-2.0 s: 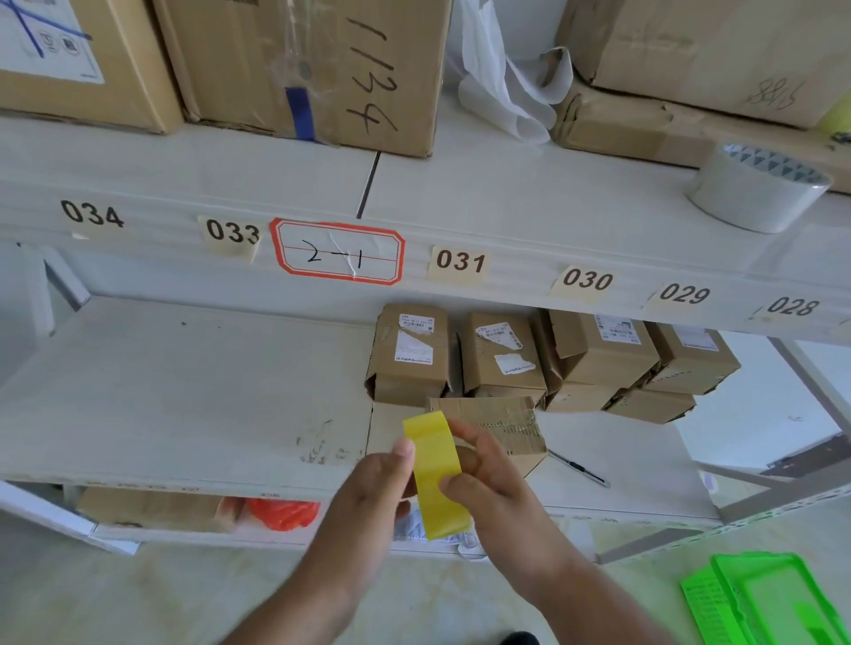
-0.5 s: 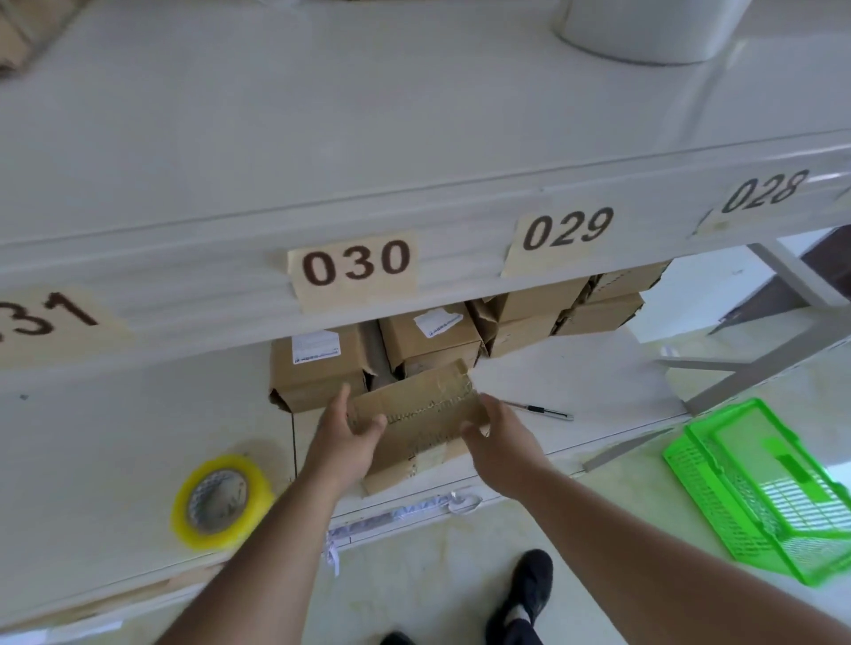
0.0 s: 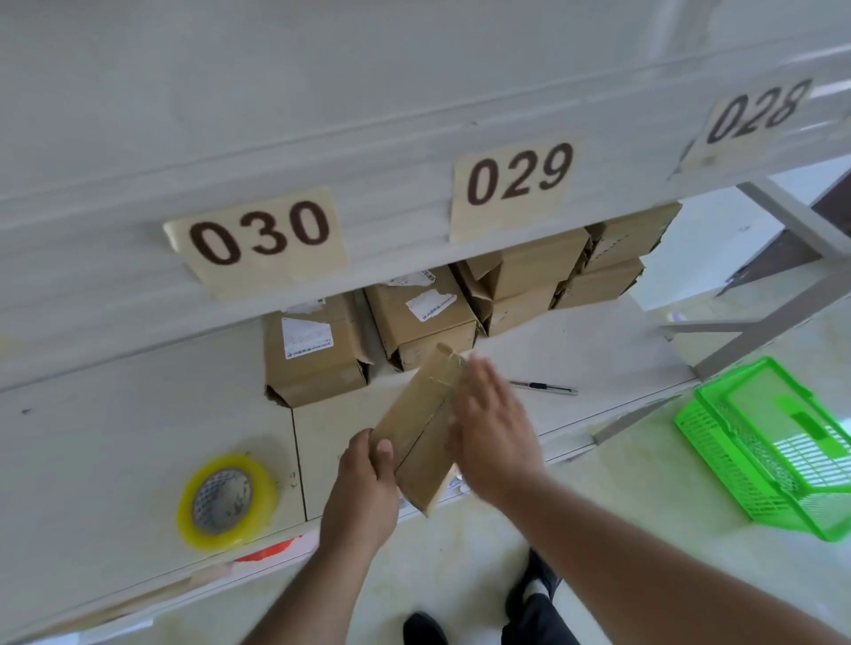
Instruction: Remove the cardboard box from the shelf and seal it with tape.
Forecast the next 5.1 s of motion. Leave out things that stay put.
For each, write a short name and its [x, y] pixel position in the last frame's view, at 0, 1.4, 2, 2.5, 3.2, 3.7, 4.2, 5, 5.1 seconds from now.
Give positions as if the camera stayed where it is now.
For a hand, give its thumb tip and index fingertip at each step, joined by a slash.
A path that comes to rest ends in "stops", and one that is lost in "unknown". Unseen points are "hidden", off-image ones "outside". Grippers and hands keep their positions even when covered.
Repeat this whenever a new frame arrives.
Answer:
small labeled cardboard box: [425, 428] [408, 406] [406, 423] [421, 425] [435, 421] [428, 442] [425, 394] [424, 435] [438, 443]
left hand: [380, 437]/[378, 430] [361, 393]/[382, 400] [363, 391]/[387, 400] [360, 431]/[383, 435] [371, 437]/[386, 439] [370, 442]/[380, 458] [362, 389]/[399, 407] [367, 402]/[396, 447] [376, 414]/[404, 433]
right hand: [455, 411]/[457, 373] [393, 475]/[378, 445] [390, 370]/[406, 327] [414, 416]/[406, 394] [394, 454]/[413, 403] [448, 365]/[454, 390] [395, 466]/[389, 416] [468, 383]/[447, 388] [481, 396]/[461, 394]

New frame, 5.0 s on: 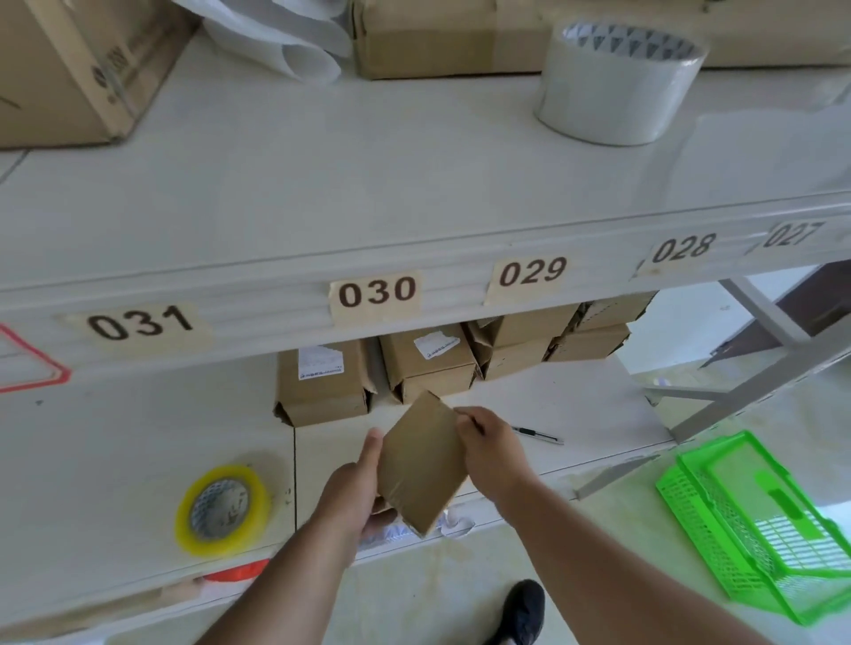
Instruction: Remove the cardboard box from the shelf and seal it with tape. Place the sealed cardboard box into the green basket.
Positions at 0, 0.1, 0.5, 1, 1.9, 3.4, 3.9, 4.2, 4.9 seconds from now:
small labeled cardboard box: [423, 461] [435, 470] [421, 456] [422, 459] [425, 454] [473, 442] [671, 519] [810, 553] outside
left hand: [374, 426]/[395, 472] [382, 438]/[404, 459] [439, 507]/[407, 475] [377, 459]/[340, 430] [379, 439]/[371, 430] [431, 446]/[415, 394] [610, 557]/[641, 501] [837, 579]/[799, 529] outside
right hand: [466, 419]/[447, 421] [478, 431]/[460, 428] [488, 432]/[472, 434] [478, 466]/[477, 466] [444, 450]/[459, 429] [539, 460]/[508, 452] [766, 500]/[697, 494] outside/[816, 515] outside

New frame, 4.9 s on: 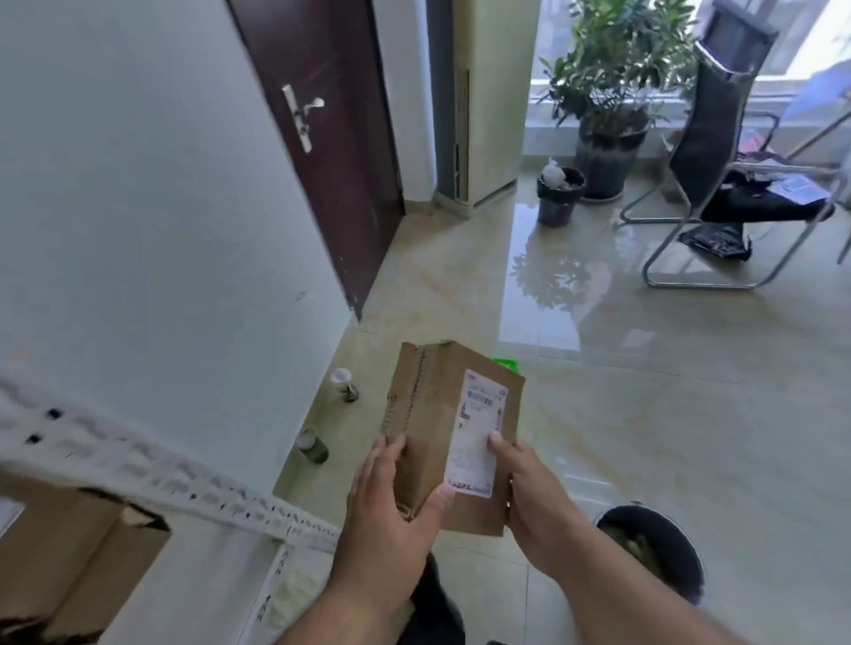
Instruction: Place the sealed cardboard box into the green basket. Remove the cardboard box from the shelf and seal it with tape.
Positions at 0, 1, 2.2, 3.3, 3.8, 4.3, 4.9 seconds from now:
small labeled cardboard box: [452, 436] [432, 372] [424, 408] stops
left hand: [448, 486]/[411, 433] [421, 385]/[417, 385] [360, 326]/[345, 327] outside outside outside outside
right hand: [491, 437]/[477, 433] [442, 385]/[444, 379] [390, 319]/[392, 322] outside outside outside outside

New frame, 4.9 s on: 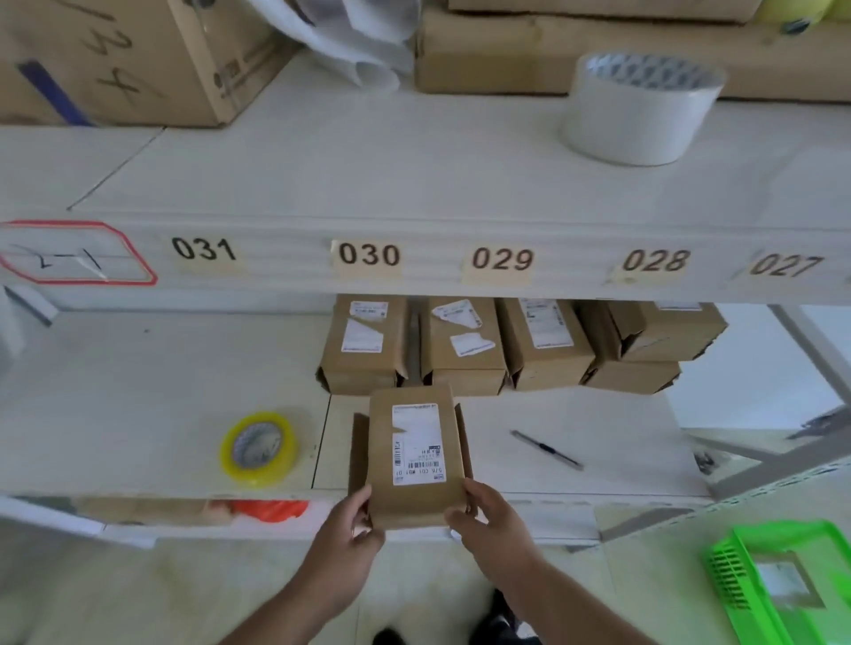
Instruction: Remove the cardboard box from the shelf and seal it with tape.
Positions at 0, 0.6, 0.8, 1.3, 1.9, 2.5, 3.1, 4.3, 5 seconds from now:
small labeled cardboard box with a hole: [414, 452] [414, 446] [415, 445] [391, 446] [397, 450] [393, 441] [397, 447] [412, 439] [418, 439]
left hand: [377, 532]/[374, 482] [391, 473]/[378, 459] [388, 482]/[396, 471] [349, 473]/[340, 459] [376, 435]/[357, 398] [362, 418]/[352, 416] [378, 498]/[352, 481] [398, 468]/[370, 455] [373, 451]/[374, 454]
right hand: [447, 512]/[447, 484] [456, 468]/[445, 468] [452, 464]/[444, 469] [392, 523]/[414, 474] [414, 512]/[443, 433] [421, 536]/[439, 452] [461, 532]/[446, 453] [460, 452]/[461, 457] [465, 448]/[476, 449]

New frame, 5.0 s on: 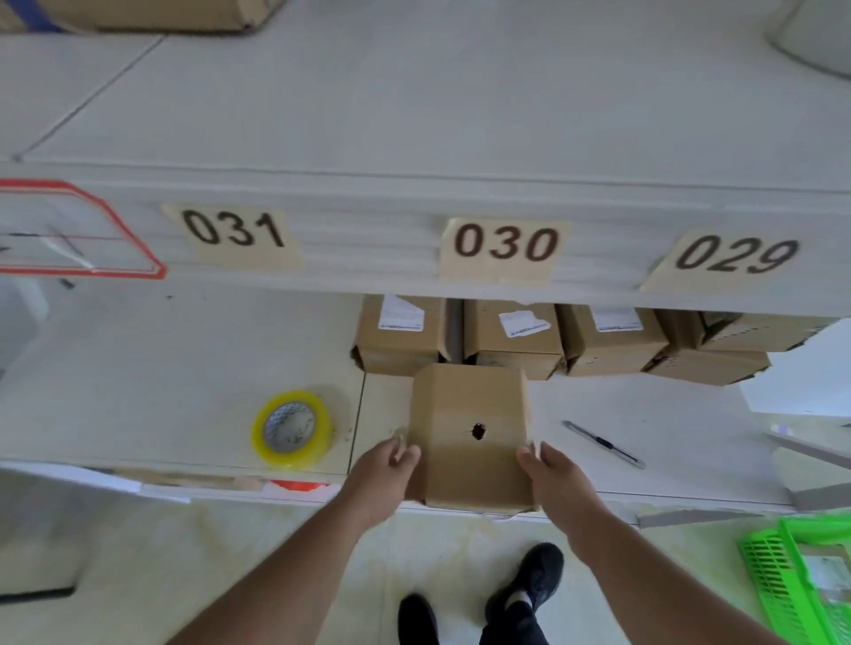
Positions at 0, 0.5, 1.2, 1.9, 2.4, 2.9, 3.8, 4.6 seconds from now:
yellow tape roll: [293, 428] [305, 426] [419, 462] [551, 522] [572, 535] [669, 466] [640, 452] [623, 469]
left hand: [417, 443]/[416, 444] [307, 440]/[310, 437] [393, 483]/[396, 436] [470, 500]/[473, 523] [455, 468]/[466, 495] [390, 417]/[395, 436] [406, 411]/[409, 432] [419, 430]/[412, 428]
right hand: [519, 444]/[527, 442] [513, 458]/[510, 435] [404, 499]/[445, 506] [513, 515]/[555, 517] [526, 509]/[581, 519] [597, 420]/[663, 441] [575, 419]/[633, 433] [565, 436]/[612, 441]

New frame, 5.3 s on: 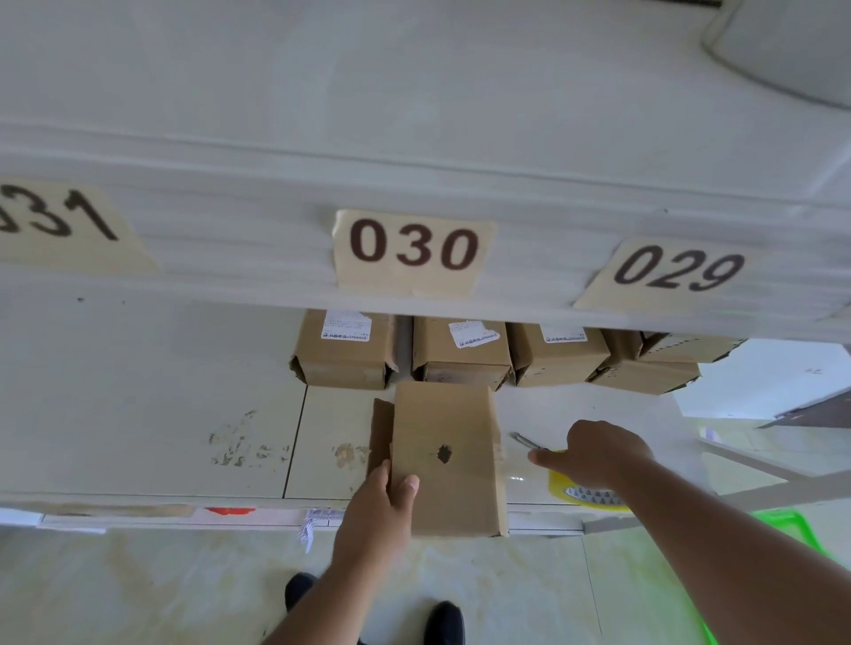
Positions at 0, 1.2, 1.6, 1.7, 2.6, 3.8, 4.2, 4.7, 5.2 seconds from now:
yellow tape roll: [592, 484] [477, 448] [432, 436] [433, 438] [443, 448] [428, 439] [333, 440] [468, 466] [449, 468]
small labeled cardboard box with a hole: [444, 459] [395, 436] [374, 442] [375, 444] [386, 439] [392, 442] [370, 452] [380, 455] [381, 453]
left hand: [409, 472]/[406, 467] [402, 478]/[389, 441] [348, 463]/[330, 423] [343, 461]/[337, 424] [384, 454]/[321, 415] [382, 474]/[348, 420] [326, 472]/[327, 439] [332, 466]/[319, 425] [332, 466]/[332, 420]
right hand: [530, 448]/[580, 460] [422, 413]/[468, 424] [382, 403]/[439, 414] [385, 405]/[442, 413] [415, 428]/[460, 438] [392, 405]/[428, 420] [283, 406]/[335, 431] [413, 444]/[461, 445] [416, 456]/[465, 459]

